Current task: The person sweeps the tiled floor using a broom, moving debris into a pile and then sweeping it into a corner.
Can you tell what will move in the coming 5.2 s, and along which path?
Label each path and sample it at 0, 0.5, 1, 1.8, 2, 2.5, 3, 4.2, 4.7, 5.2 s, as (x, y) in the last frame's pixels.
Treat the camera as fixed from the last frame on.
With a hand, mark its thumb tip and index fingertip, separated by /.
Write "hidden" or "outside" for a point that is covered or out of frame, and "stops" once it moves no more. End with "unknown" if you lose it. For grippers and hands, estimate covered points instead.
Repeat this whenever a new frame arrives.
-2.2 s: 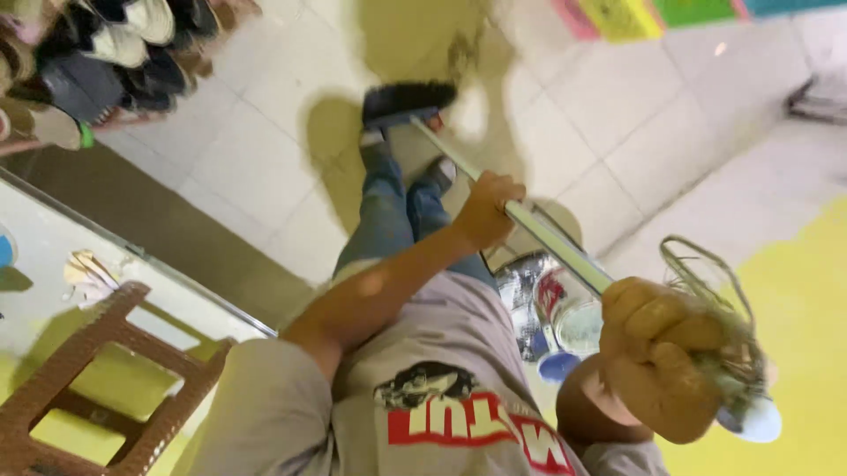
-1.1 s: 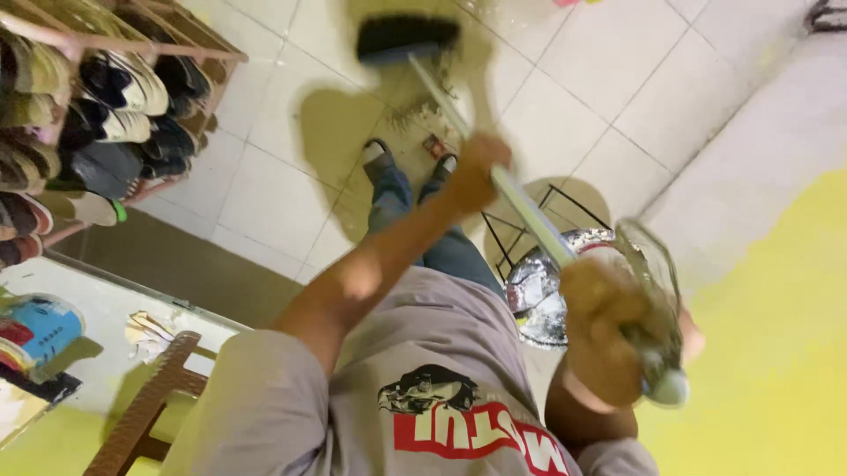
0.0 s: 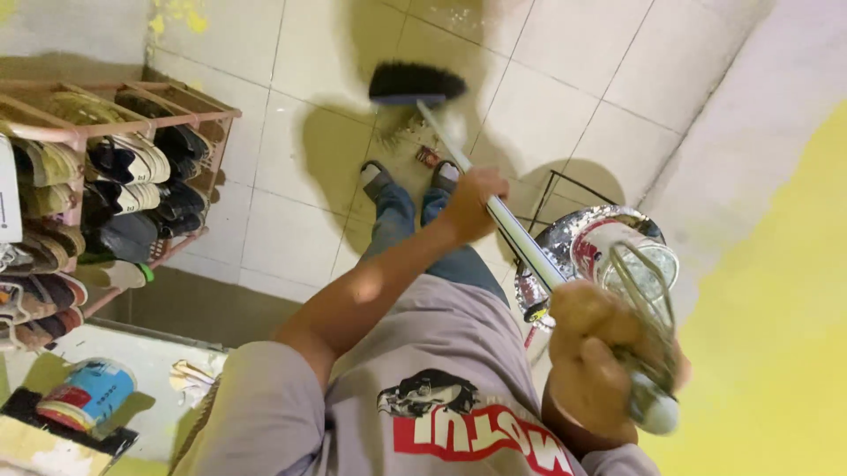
long-handled broom with black bristles: (463, 165) (457, 129) (457, 153) (361, 107) (383, 144) (422, 242) (358, 288) outside outside outside
left hand: (506, 199)/(497, 198) (506, 180)/(503, 181) (511, 180)/(503, 182) (406, 119)/(405, 117) (437, 153)/(432, 151) (458, 217)/(466, 218) (411, 270)/(428, 267) (442, 472)/(467, 460) outside outside
right hand: (586, 338)/(592, 340) (620, 362)/(619, 363) (613, 285)/(616, 308) (413, 257)/(422, 249) (451, 302)/(470, 293) (505, 448)/(516, 430) outside outside outside outside

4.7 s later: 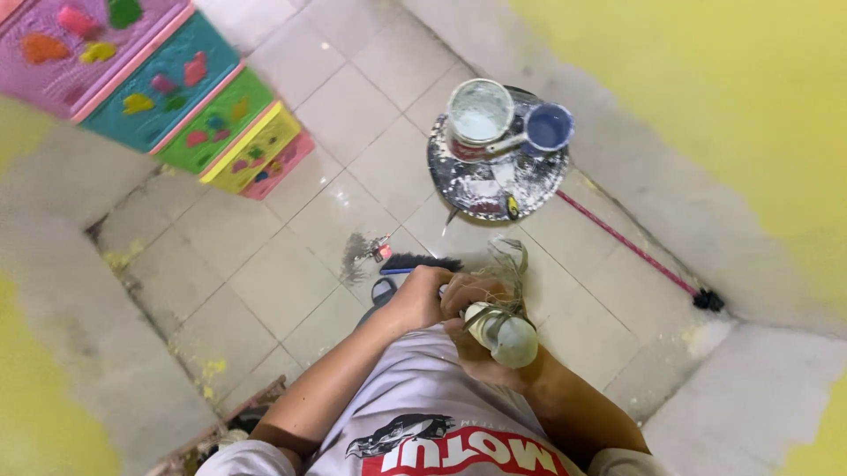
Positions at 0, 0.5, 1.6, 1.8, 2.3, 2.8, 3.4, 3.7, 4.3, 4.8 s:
long-handled broom with black bristles: (445, 291) (472, 285) (557, 273) (584, 270) (615, 276) (662, 247) (719, 210) (738, 194) (806, 158) (826, 131)
left hand: (462, 318)/(466, 284) (489, 295)/(502, 286) (571, 285)/(586, 276) (602, 280)/(615, 272) (647, 276)/(664, 268) (679, 241)/(700, 237) (737, 199)/(758, 189) (754, 182)/(771, 177) (818, 151)/(840, 152) outside
right hand: (440, 326)/(450, 309) (465, 297)/(483, 287) (622, 250)/(642, 253) (682, 251)/(699, 255) (701, 253)/(734, 248) (828, 202)/(836, 193) outside outside outside outside

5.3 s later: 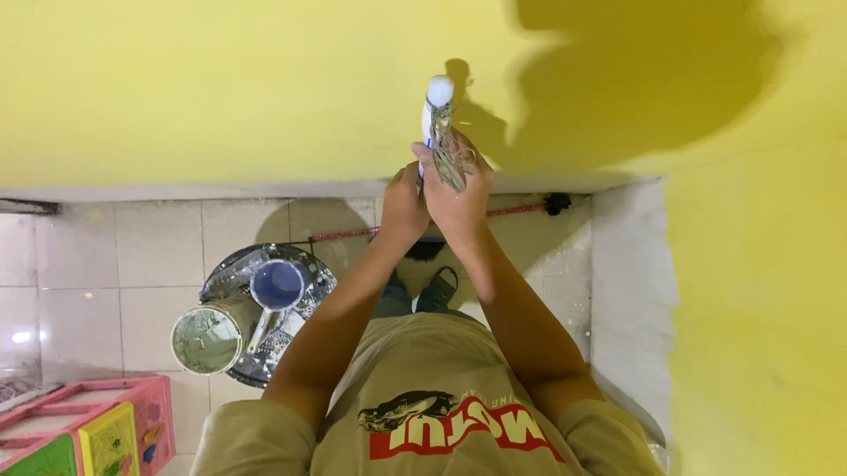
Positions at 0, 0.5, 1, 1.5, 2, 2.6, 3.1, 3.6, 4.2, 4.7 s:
long-handled broom with black bristles: (429, 161) (424, 159) (408, 169) (408, 169) (408, 169) (408, 169) (408, 169) (408, 169) (408, 169) hidden
left hand: (433, 185)/(424, 169) (430, 173)/(413, 136) (424, 226)/(416, 190) (432, 272)/(428, 236) (434, 282)/(437, 248) (443, 339)/(467, 309) (471, 401)/(502, 379) outside/(569, 470) outside outside
right hand: (421, 145)/(436, 130) (422, 132)/(431, 106) (446, 177)/(453, 150) (468, 265)/(480, 231) (468, 293)/(491, 263) (473, 370)/(508, 356) (488, 436)/(524, 433) outside outside outside

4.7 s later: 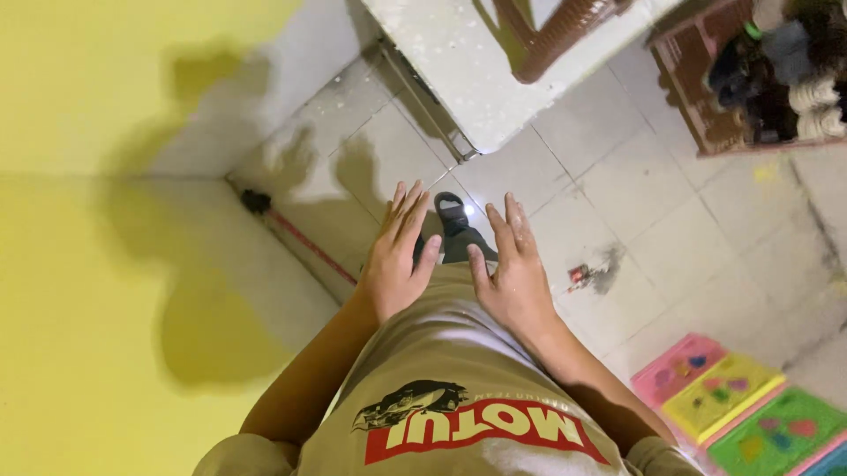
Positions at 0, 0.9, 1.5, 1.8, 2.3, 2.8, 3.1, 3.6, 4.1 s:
left hand: (436, 239)/(426, 192) (553, 264)/(575, 221) (636, 274)/(668, 235) (683, 287)/(715, 250) (694, 265)/(728, 229) (747, 217)/(789, 186) (778, 201)/(816, 175) outside outside
right hand: (473, 249)/(492, 206) (575, 293)/(617, 268) (658, 303)/(699, 283) (702, 314)/(737, 295) (739, 312)/(779, 301) (809, 270)/outside (829, 255)/outside outside outside

